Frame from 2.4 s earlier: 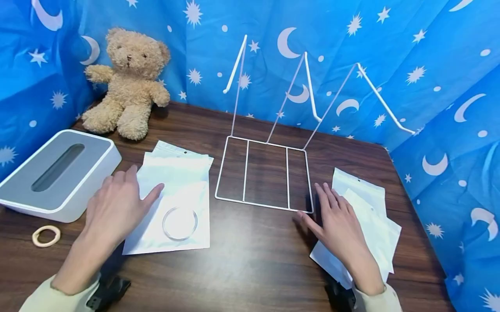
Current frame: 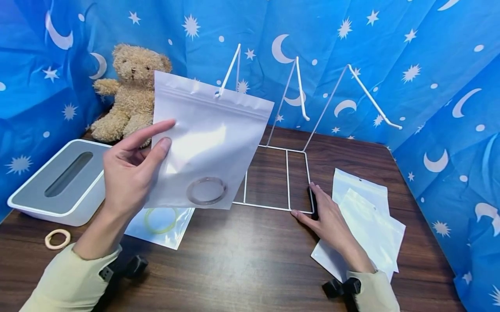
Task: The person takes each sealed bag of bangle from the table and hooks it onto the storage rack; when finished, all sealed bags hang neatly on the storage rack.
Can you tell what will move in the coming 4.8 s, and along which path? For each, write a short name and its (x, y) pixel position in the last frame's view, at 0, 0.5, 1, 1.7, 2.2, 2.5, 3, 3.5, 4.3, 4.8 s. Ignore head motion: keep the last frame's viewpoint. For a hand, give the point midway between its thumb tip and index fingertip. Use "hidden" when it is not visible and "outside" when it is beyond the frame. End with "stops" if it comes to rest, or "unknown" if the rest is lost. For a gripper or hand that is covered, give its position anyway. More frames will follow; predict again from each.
frosted bag with brown bangle: (205, 143) (218, 122) (228, 98) (232, 89) stops
frosted bag with yellow-green bangle: (160, 224) (160, 224) (160, 224) (160, 224) (160, 224) (160, 224) (172, 193) (174, 198) (203, 185) (284, 170)
left hand: (171, 134) (192, 110) (208, 88) (196, 99) (154, 171) (155, 183) (159, 180) (160, 177) (181, 170) (235, 158)

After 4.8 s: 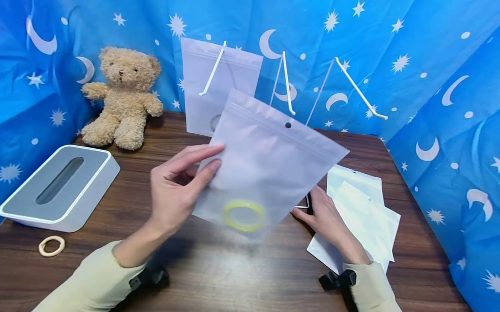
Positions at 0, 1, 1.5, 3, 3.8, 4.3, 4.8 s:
frosted bag with yellow-green bangle: (264, 166) (278, 126) (274, 94) (268, 95) stops
frosted bag with brown bangle: (362, 228) (362, 228) (362, 228) (362, 228) (362, 228) (362, 228) (357, 239)
left hand: (221, 156) (246, 121) (250, 94) (231, 177) unknown

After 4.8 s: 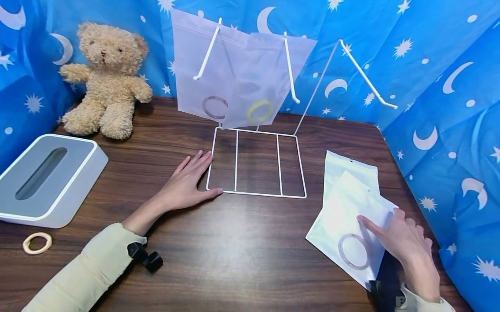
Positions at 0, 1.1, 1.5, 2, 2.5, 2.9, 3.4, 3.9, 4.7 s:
frosted bag with brown bangle: (353, 229) (370, 213) (386, 175) (387, 159) (372, 156) (353, 115) (340, 97) (340, 88) (340, 88)
frosted bag with brown bangle: (352, 170) (352, 170) (352, 170) (352, 170) (352, 170) (352, 170) (352, 170) (352, 170) (355, 198)
right hand: (382, 212) (396, 197) (415, 170) (415, 154) (400, 147) (373, 111) (360, 92) (375, 112) (375, 186)

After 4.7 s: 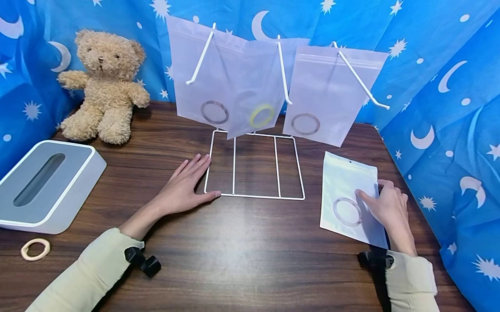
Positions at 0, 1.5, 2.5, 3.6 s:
frosted bag with brown bangle: (352, 198) (354, 195) (282, 154) (269, 96)
right hand: (373, 186) (385, 172) (316, 142) (297, 86)

